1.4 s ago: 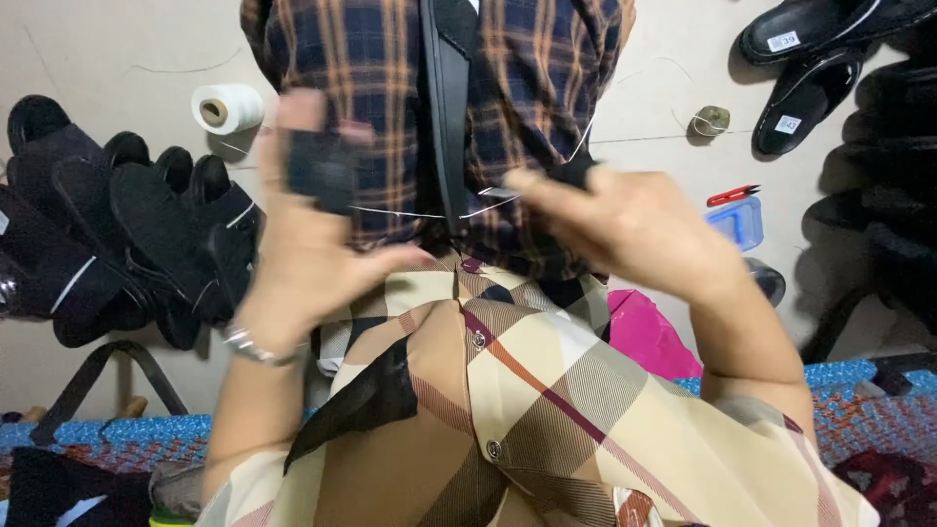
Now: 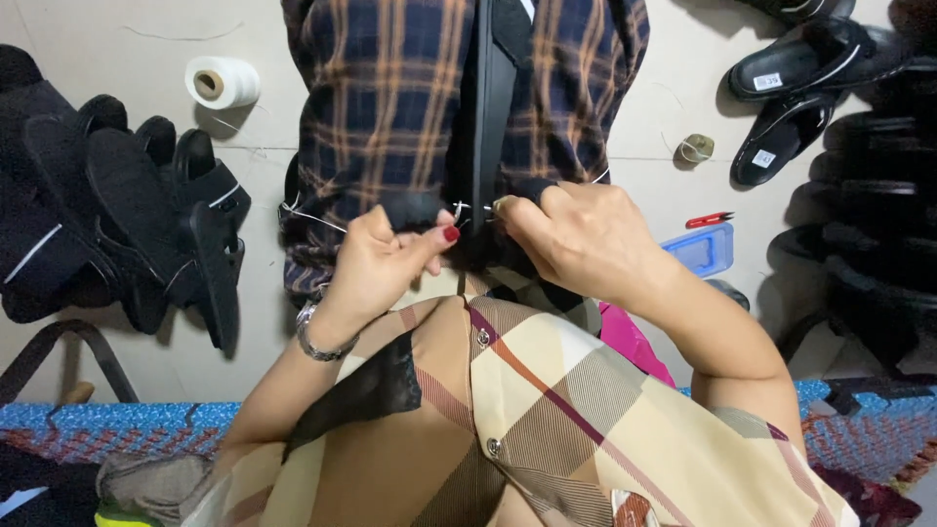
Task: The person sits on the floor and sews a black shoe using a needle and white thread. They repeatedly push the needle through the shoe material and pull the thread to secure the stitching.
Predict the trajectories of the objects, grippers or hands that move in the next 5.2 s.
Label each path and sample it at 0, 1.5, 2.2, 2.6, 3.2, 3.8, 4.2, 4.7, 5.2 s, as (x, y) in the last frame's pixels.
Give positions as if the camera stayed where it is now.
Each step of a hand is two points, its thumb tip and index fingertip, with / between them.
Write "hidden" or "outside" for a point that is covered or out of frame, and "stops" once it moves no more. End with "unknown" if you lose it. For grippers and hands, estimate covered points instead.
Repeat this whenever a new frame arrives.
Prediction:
black sandal with white stripe: (490, 95) (537, 49) (565, 54) (565, 54) (565, 54) (520, 67) (507, 73) (498, 82) (499, 76)
wooden-handled sewing awl: (502, 206) (570, 203) outside (584, 232) (653, 137) (548, 205) (521, 200) (513, 208) (614, 256)
white sewing thread: (460, 215) (540, 218) (546, 228) (575, 208) (551, 199) (545, 157) (545, 157) (477, 215) (500, 211)
left hand: (452, 232)/(449, 212) (525, 226)/(475, 187) (182, 184)/(130, 192) (459, 295)/(465, 293) (392, 285)/(417, 276) (489, 247)/(475, 116) (497, 245)/(468, 121) (468, 242)/(466, 217) (479, 250)/(423, 183)
right hand: (514, 221)/(511, 206) (583, 227)/(570, 215) outside (533, 245)/(533, 235) (607, 126)/(606, 117) (556, 216)/(508, 192) (521, 213)/(491, 186) (525, 222)/(517, 208) (572, 275)/(576, 215)

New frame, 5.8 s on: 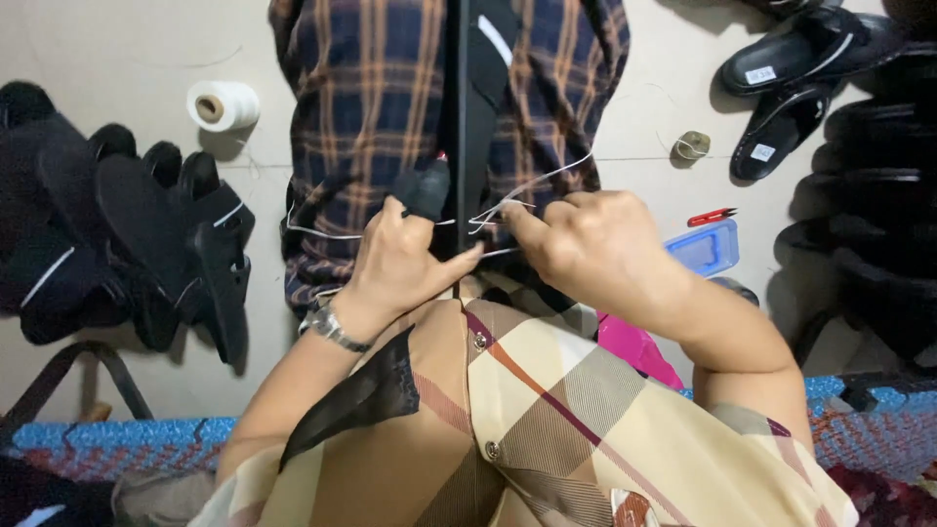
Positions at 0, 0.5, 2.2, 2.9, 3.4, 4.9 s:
black sandal with white stripe: (476, 95) (471, 99) (475, 85) (493, 84) (488, 62) (481, 73)
wooden-handled sewing awl: (527, 209) hidden (529, 201) (511, 197) (502, 177) (494, 194)
white sewing thread: (486, 221) (471, 225) hidden (474, 207) (456, 205) (445, 202)
left hand: (472, 251)/(427, 237) (181, 182)/(122, 177) unknown

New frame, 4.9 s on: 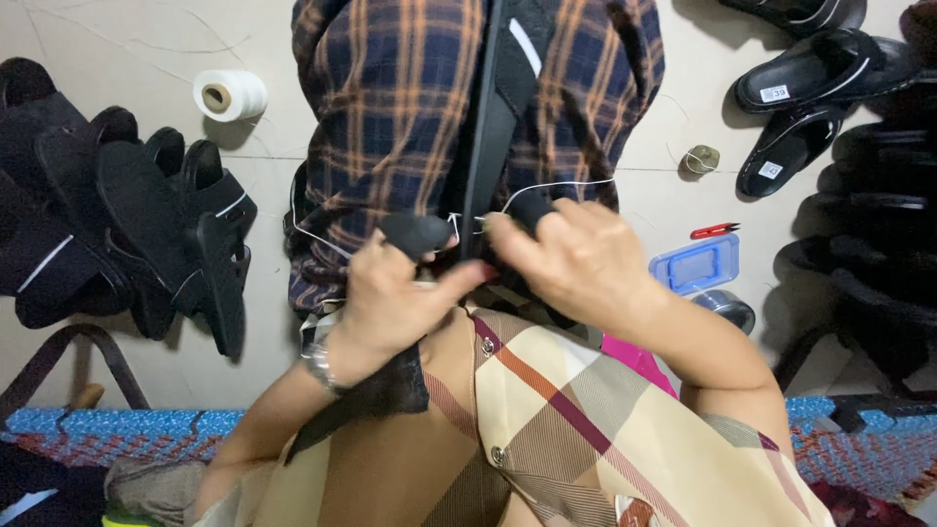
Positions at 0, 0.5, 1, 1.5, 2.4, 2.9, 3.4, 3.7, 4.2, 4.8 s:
wooden-handled sewing awl: (509, 224) (590, 236) (521, 227) (890, 240) (683, 180) (564, 232) (554, 227) (526, 224) (517, 225) (602, 264)
white sewing thread: (457, 224) (499, 225) (493, 237) (490, 242) (499, 229) (499, 234) (499, 234) (499, 234) (465, 240) (504, 236)
left hand: (461, 252)/(447, 232) (504, 264)/(437, 234) (478, 280)/(437, 267) (271, 191)/(218, 160) (374, 289)/(382, 297) (459, 292)/(449, 132) (487, 280)/(486, 143) (493, 278)/(482, 136) (448, 244)/(445, 225) (465, 268)/(419, 195)
right hand: (526, 238)/(498, 223) (524, 249)/(543, 226) (534, 245)/(517, 226) (832, 178)/(803, 174) (642, 182)/(639, 174) (572, 239)/(544, 207) (571, 241)/(512, 214) (543, 236)/(495, 210) (532, 241)/(527, 231) (559, 278)/(579, 243)

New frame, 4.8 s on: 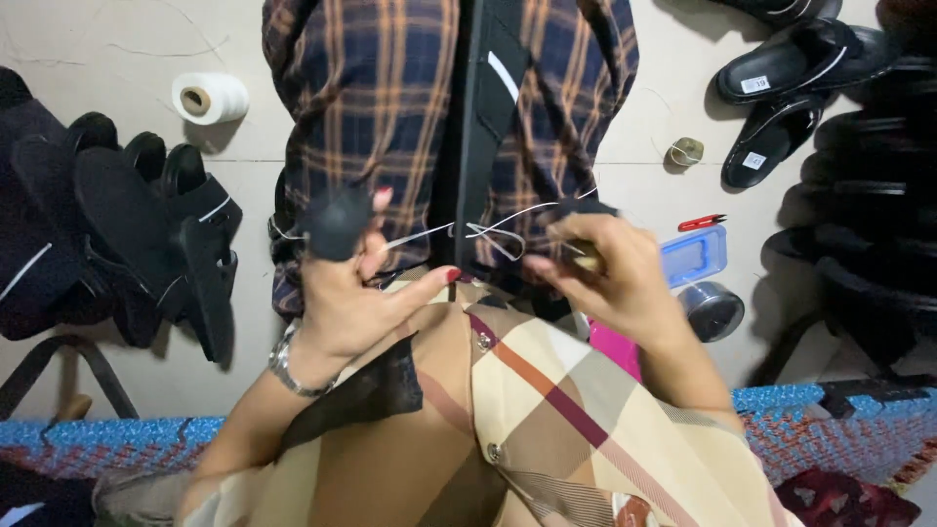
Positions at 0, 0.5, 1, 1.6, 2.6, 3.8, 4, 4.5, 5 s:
wooden-handled sewing awl: (583, 256) (532, 232) (897, 205) (611, 157) (532, 213) (611, 260) (587, 228) (543, 260) (557, 255)
white sewing thread: (483, 231) (487, 230) (474, 223) (480, 221) (483, 226) (488, 217) (491, 214) (490, 218) (493, 222)
left hand: (446, 265)/(396, 192) (492, 262)/(455, 183) (280, 177)/(238, 159) (453, 270)/(395, 294) (477, 265)/(439, 162) (452, 249)/(411, 187) (454, 261)/(391, 175) (489, 250)/(445, 166) (497, 263)/(461, 168)
right hand: (540, 272)/(559, 236) (550, 248)/(521, 230) (791, 174)/(818, 172) (565, 160)/(569, 169) (552, 228)/(495, 199) (597, 292)/(587, 235) (529, 238)/(563, 187) (512, 252)/(518, 253) (527, 253)/(526, 250)

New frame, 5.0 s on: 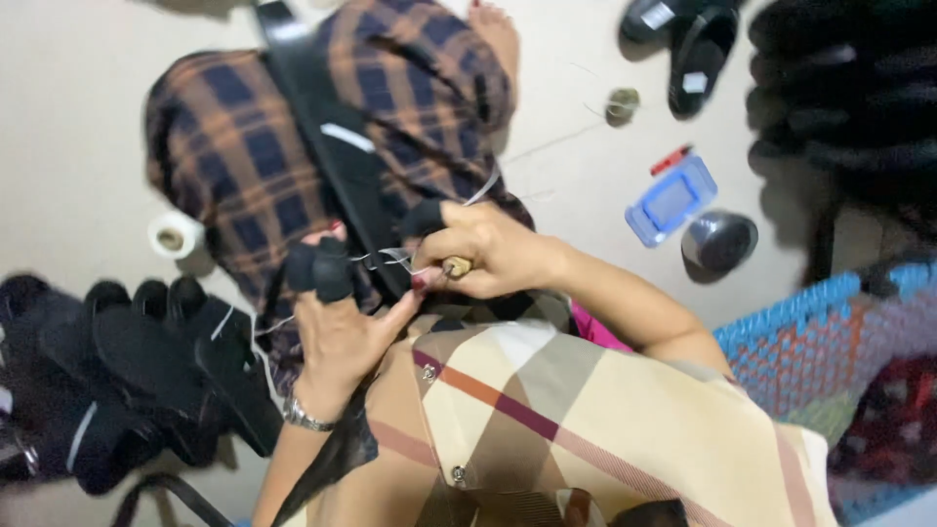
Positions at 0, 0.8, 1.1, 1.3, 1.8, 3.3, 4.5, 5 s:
black sandal with white stripe: (334, 149) (327, 158) (327, 158) (327, 158) (327, 158) (377, 227) (362, 229) (376, 220)
wooden-handled sewing awl: (455, 266) (750, 83) (479, 211) (469, 239) (415, 238) (453, 288) (399, 292) (439, 306)
white sewing thread: (392, 259) (398, 257) (389, 257) (396, 260) (369, 300) (422, 295) (369, 329) (388, 312)
left hand: (421, 290)/(341, 226) (144, 307)/(50, 322) (327, 292)/(288, 287) (347, 358)/(364, 321) (359, 356)/(326, 381) (195, 359)/(125, 373) (346, 361)/(350, 336) (424, 323)/(382, 306)
right hand: (426, 276)/(427, 273) (763, 77)/(740, 91) (499, 202)/(487, 186) (441, 260)/(434, 259) (382, 242)/(389, 242) (467, 299)/(423, 283) (415, 303)/(404, 286) (468, 321)/(420, 300)

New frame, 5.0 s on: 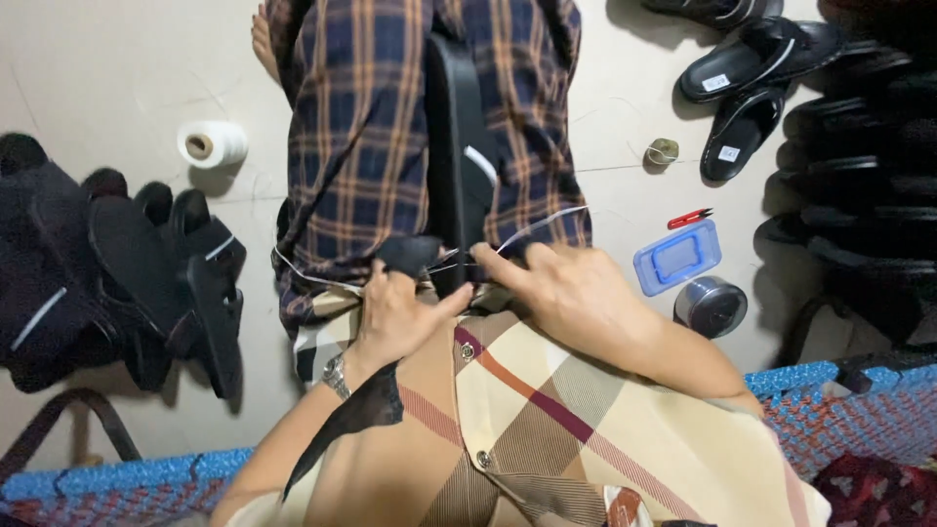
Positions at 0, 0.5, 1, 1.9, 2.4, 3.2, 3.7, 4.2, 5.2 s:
wooden-handled sewing awl: (505, 265) (514, 256) (510, 253) (640, 235) (519, 253) (664, 166) (653, 169) (620, 195) (514, 237)
white sewing thread: (444, 262) (460, 256) (455, 259) (454, 260) (458, 252) (395, 270) hidden hidden (469, 245)
left hand: (470, 285)/(433, 258) (480, 290)/(422, 266) (469, 301)/(416, 266) (330, 258)/(320, 268) (411, 290)/(355, 300) (261, 310)/(260, 302) unknown
right hand: (528, 287)/(489, 253) (474, 284)/(478, 271) (464, 288)/(468, 283) (627, 219)/(614, 206) (516, 259)/(496, 220) (649, 161)/(647, 153) (651, 174)/(659, 163) (599, 210)/(585, 173) (521, 258)/(477, 232)

